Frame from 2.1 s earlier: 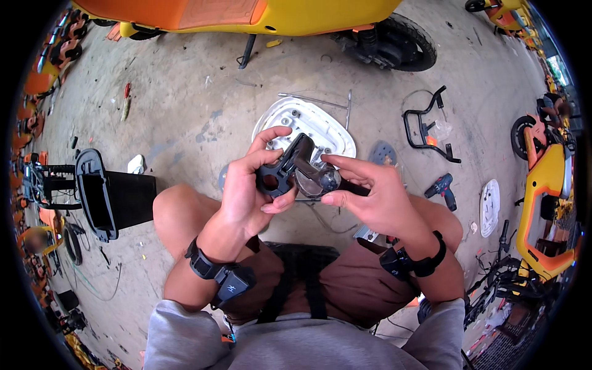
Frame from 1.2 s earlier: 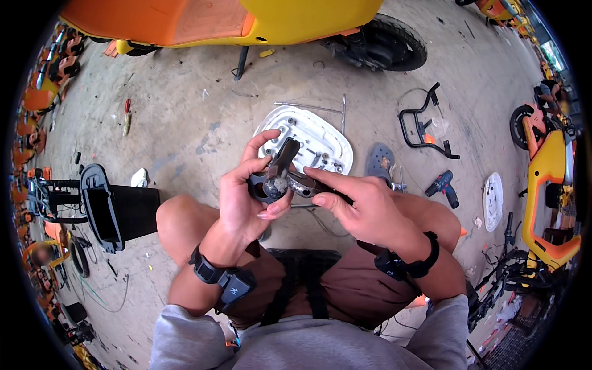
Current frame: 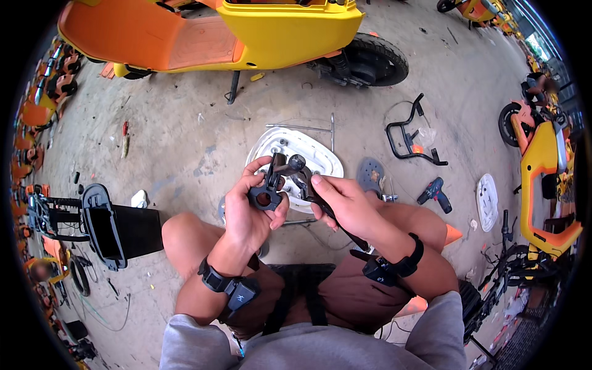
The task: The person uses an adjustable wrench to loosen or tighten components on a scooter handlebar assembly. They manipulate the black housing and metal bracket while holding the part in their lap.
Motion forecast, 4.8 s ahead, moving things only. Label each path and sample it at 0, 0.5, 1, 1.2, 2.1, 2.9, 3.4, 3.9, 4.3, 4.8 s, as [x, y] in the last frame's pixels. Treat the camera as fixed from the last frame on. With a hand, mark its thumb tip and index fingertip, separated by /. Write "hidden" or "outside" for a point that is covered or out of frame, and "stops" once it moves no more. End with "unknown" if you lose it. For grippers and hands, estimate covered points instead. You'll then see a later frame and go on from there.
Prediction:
adjustable wrench with black handle: [316, 197] [316, 199] [305, 193] [315, 199] [309, 195] [316, 198] [302, 194] [303, 190] [308, 185] [308, 185]
left hand: [258, 173]/[269, 158] [254, 175]/[266, 158] [252, 175]/[265, 162] [254, 175]/[266, 160] [262, 176]/[268, 158] [261, 174]/[265, 150] [252, 173]/[255, 156] [254, 169]/[262, 167] [258, 170]/[276, 175] [264, 173]/[282, 174]
right hand: [313, 179]/[300, 191] [298, 207]/[308, 169] [302, 211]/[302, 165] [303, 211]/[303, 161] [307, 211]/[304, 166] [302, 213]/[305, 166] [294, 210]/[296, 173] [295, 205]/[296, 169] [297, 199]/[300, 161] [297, 197]/[300, 162]

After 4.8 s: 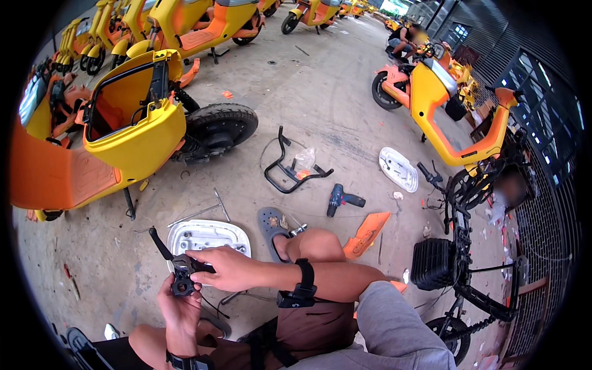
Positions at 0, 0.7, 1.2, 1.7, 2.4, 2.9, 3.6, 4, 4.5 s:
black brake lever assembly: [179, 268] [178, 271] [175, 275] [174, 277] [173, 275] [172, 279] [171, 281] [178, 280] [180, 279]
adjustable wrench with black handle: [200, 267] [202, 271] [201, 271] [207, 266] [203, 268] [206, 275] [202, 277] [209, 274] [209, 274]
left hand: [170, 272]/[182, 267] [169, 273]/[181, 271] [166, 275]/[180, 272] [163, 274]/[182, 264] [165, 276]/[185, 281] [163, 278]/[179, 277] [158, 277]/[173, 271] [164, 276]/[176, 269] [167, 274]/[180, 273]
right hand: [195, 280]/[187, 252] [201, 285]/[190, 253] [198, 285]/[188, 252] [206, 283]/[189, 247] [209, 285]/[185, 253] [206, 290]/[185, 254] [203, 290]/[183, 256] [210, 288]/[192, 257] [209, 289]/[192, 258]

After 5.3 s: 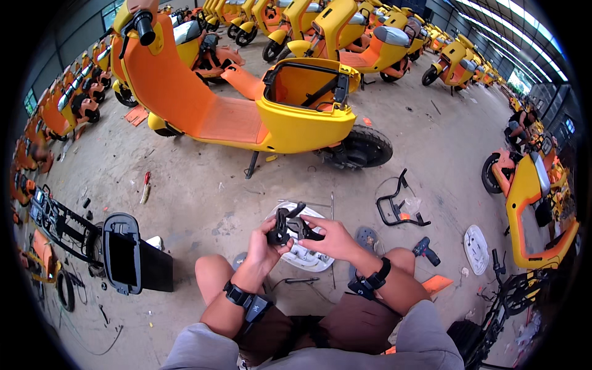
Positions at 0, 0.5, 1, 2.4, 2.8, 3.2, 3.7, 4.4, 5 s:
black brake lever assembly: [280, 227] [294, 229] [301, 230] [291, 224] [289, 228] [287, 226] [288, 227] [281, 226] [283, 223]
adjustable wrench with black handle: [309, 233] [326, 237] [333, 240] [318, 234] [320, 237] [319, 236] [322, 236] [304, 242] [314, 235]
left hand: [273, 219]/[283, 216] [287, 219]/[297, 213] [296, 217]/[303, 208] [283, 223]/[296, 226] [282, 221]/[299, 221] [281, 222]/[298, 220] [280, 223]/[295, 224] [276, 222]/[290, 219] [277, 219]/[293, 215]
right hand: [302, 245]/[304, 216] [317, 247]/[319, 215] [325, 250]/[324, 222] [314, 245]/[314, 219] [313, 245]/[311, 222] [310, 246]/[313, 218] [311, 244]/[316, 216] [313, 246]/[303, 228] [311, 238]/[308, 233]

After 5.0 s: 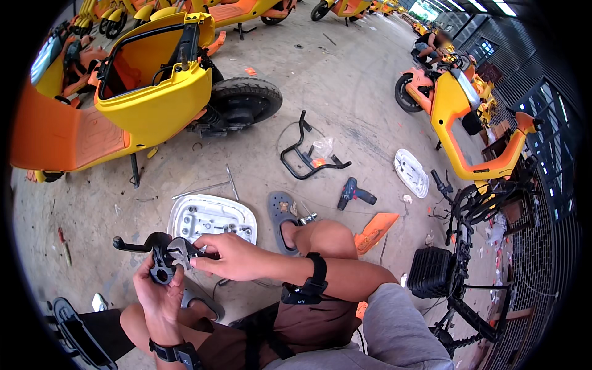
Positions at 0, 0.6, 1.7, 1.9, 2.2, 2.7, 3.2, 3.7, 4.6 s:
black brake lever assembly: [158, 254] [161, 259] [168, 261] [168, 262] [167, 265] stops
left hand: [150, 253]/[165, 239] [151, 255]/[167, 254] [156, 256]/[167, 240] [155, 257]/[167, 240] [153, 259]/[165, 240] [151, 255]/[166, 255] [153, 258]/[162, 243] [152, 259]/[161, 243] [149, 256]/[157, 241]
right hand: [193, 262]/[192, 252] [200, 260]/[198, 257] [201, 267]/[199, 250] [200, 266]/[196, 249] [201, 268]/[198, 258] [196, 273]/[183, 237] [195, 264]/[189, 246] [195, 262]/[191, 254] [193, 264]/[193, 259]

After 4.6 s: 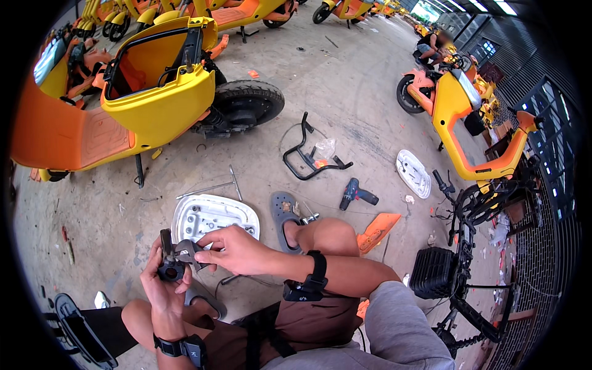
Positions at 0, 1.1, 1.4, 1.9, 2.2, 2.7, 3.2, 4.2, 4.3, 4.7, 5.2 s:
black brake lever assembly: [168, 258] [170, 258] [170, 258] [173, 257] [175, 255] [186, 260] [195, 262] [173, 250] [171, 247] [176, 250] [168, 251]
adjustable wrench with black handle: [199, 253] [205, 256] [204, 257] [199, 253] [199, 254] [205, 254] [219, 236] [226, 239] [223, 235] [224, 249] [219, 238]
left hand: [155, 250]/[164, 235] [157, 249]/[165, 235] [155, 249]/[162, 233] [158, 248]/[167, 232] [159, 246]/[172, 234] [187, 256]/[176, 237] [203, 263]/[183, 236] [185, 251]/[160, 232] [184, 250]/[158, 230] [188, 254]/[166, 232] [175, 253]/[151, 230]
right hand: [199, 257]/[198, 253] [202, 274]/[193, 239] [199, 270]/[193, 245] [202, 255]/[206, 256] [203, 251]/[207, 252] [203, 241]/[210, 248] [215, 222]/[216, 229] [216, 255]/[213, 209] [217, 257]/[213, 204] [220, 269]/[202, 213] [210, 259]/[203, 205]

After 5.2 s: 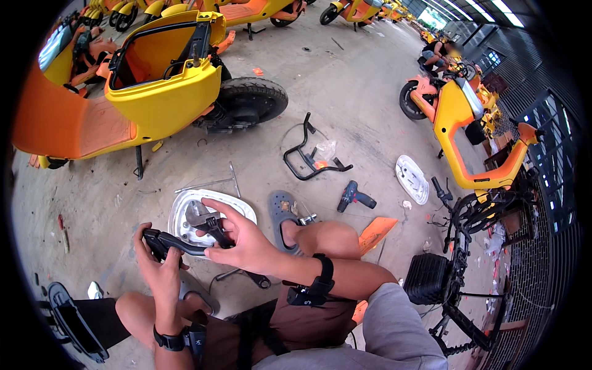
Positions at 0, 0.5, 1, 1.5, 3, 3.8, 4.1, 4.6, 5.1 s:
black brake lever assembly: [166, 243] [179, 248] [179, 252] [176, 251] [184, 235] [193, 239] [195, 240] [196, 242] [195, 248]
adjustable wrench with black handle: [219, 234] [219, 242] [220, 242] [227, 238] [223, 233] [232, 231] stops
left hand: [174, 246]/[150, 222] [189, 246]/[158, 229] [191, 245]/[162, 235] [152, 255]/[163, 228] [164, 240]/[167, 228] [157, 233]/[154, 228] [173, 240]/[165, 224] [193, 254]/[183, 232] [188, 257]/[184, 241]
right hand: [208, 254]/[205, 200] [205, 258]/[207, 214] [204, 259]/[207, 211] [210, 260]/[212, 198] [216, 235]/[209, 224] [218, 238]/[217, 220] [217, 238]/[219, 215] [217, 243]/[225, 209] [216, 244]/[219, 213]

